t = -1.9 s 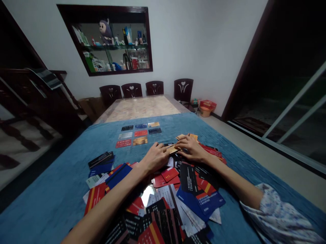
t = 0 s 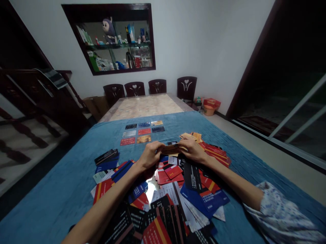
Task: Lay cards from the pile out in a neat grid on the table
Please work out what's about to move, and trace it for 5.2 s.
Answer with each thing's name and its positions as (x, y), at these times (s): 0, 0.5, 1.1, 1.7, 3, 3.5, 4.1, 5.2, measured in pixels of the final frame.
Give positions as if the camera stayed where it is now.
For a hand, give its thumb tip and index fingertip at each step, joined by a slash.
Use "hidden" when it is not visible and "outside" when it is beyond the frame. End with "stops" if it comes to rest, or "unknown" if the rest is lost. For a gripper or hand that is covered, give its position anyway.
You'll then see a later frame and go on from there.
gold card: (171, 147) (170, 146) (166, 143) (162, 144) (163, 147) (163, 146) (160, 137) (156, 121)
left hand: (160, 149)/(165, 149) (161, 150)/(166, 150) (159, 146)/(165, 144) (157, 146)/(163, 143) (159, 154)/(160, 146) (159, 153)/(160, 146) (156, 144)/(157, 140) (153, 127)/(154, 126)
right hand: (179, 147)/(176, 148) (179, 144)/(177, 145) (172, 140)/(168, 138) (164, 148)/(164, 142) (171, 152)/(165, 143) (171, 151)/(167, 143) (168, 142)/(166, 138) (163, 125)/(163, 125)

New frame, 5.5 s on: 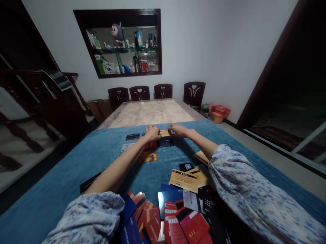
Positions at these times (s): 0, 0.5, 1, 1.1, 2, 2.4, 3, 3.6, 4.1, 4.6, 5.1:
left hand: (159, 138)/(159, 137) (159, 139)/(159, 138) (159, 138)/(160, 138) (159, 138)/(160, 138) (163, 141)/(167, 138) (169, 150)/(176, 146) (189, 171)/(196, 165) (226, 185)/(234, 175) (229, 188)/(245, 183) (230, 190)/(229, 189) (229, 189)/(225, 188)
right hand: (172, 136)/(170, 135) (172, 135)/(170, 136) (171, 136)/(169, 135) (171, 136)/(169, 135) (179, 136)/(173, 134) (187, 142)/(182, 143) (208, 161)/(205, 163) (248, 178)/(240, 176) (251, 193)/(242, 182) (248, 196)/(237, 184) (252, 196)/(241, 192)

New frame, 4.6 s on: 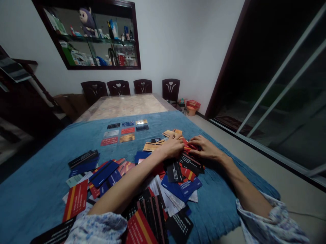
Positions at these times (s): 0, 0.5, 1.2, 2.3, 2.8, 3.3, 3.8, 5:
red card with white text: (188, 146) (184, 143) (184, 143) (181, 141) (177, 141) (167, 142) (149, 140) (128, 131)
left hand: (180, 150)/(181, 150) (179, 148)/(178, 149) (175, 147)/(180, 144) (171, 141)/(177, 139) (168, 144)/(174, 135) (159, 147)/(164, 138) (143, 147)/(147, 138) (123, 137)/(127, 132)
right hand: (189, 151)/(185, 147) (189, 149)/(185, 149) (188, 147)/(183, 142) (187, 146)/(183, 136) (183, 146)/(180, 136) (174, 147)/(170, 135) (157, 145)/(154, 136) (136, 134)/(135, 131)

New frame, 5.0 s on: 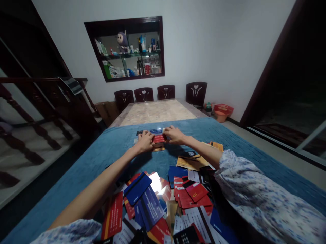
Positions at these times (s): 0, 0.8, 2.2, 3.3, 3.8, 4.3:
left hand: (152, 144)/(156, 138) (151, 142)/(153, 141) (141, 143)/(145, 140) (112, 174)/(115, 167) (112, 176)/(115, 170) (113, 176)/(117, 172)
right hand: (166, 142)/(164, 138) (163, 141)/(162, 138) (160, 139)/(157, 135) (129, 165)/(124, 161) (129, 169)/(122, 164) (129, 170)/(123, 166)

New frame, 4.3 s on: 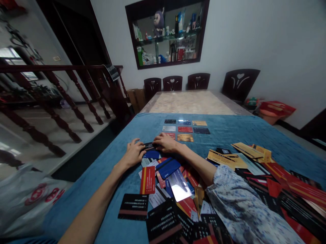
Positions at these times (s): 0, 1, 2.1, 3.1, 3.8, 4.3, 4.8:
black card with rows of white text: (148, 146) (149, 145) (150, 141) (156, 133) (165, 121) (169, 119) (169, 118)
left hand: (145, 151)/(147, 149) (142, 146)/(147, 144) (144, 147)/(146, 138) (150, 139)/(153, 132) (159, 128)/(163, 123) (164, 124)/(167, 121) (164, 124)/(166, 122)
right hand: (157, 150)/(152, 146) (156, 141)/(152, 142) (159, 146)/(153, 136) (163, 140)/(161, 132) (172, 129)/(170, 123) (175, 125)/(173, 121) (174, 124)/(173, 121)

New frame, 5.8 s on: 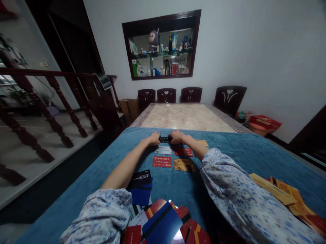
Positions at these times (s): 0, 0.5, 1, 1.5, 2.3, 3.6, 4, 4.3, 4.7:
left hand: (157, 143)/(161, 139) (156, 143)/(159, 137) (149, 150)/(153, 145) (140, 161)/(144, 156) (132, 183)/(137, 176) (131, 187)/(135, 185) (129, 179)/(135, 178) (128, 177)/(135, 174) (128, 176)/(133, 167)
right hand: (170, 143)/(169, 140) (170, 142)/(168, 136) (166, 147)/(162, 141) (161, 156)/(157, 152) (149, 182)/(145, 174) (146, 180)/(144, 179) (146, 173)/(144, 175) (150, 171)/(143, 168) (152, 172)/(144, 166)

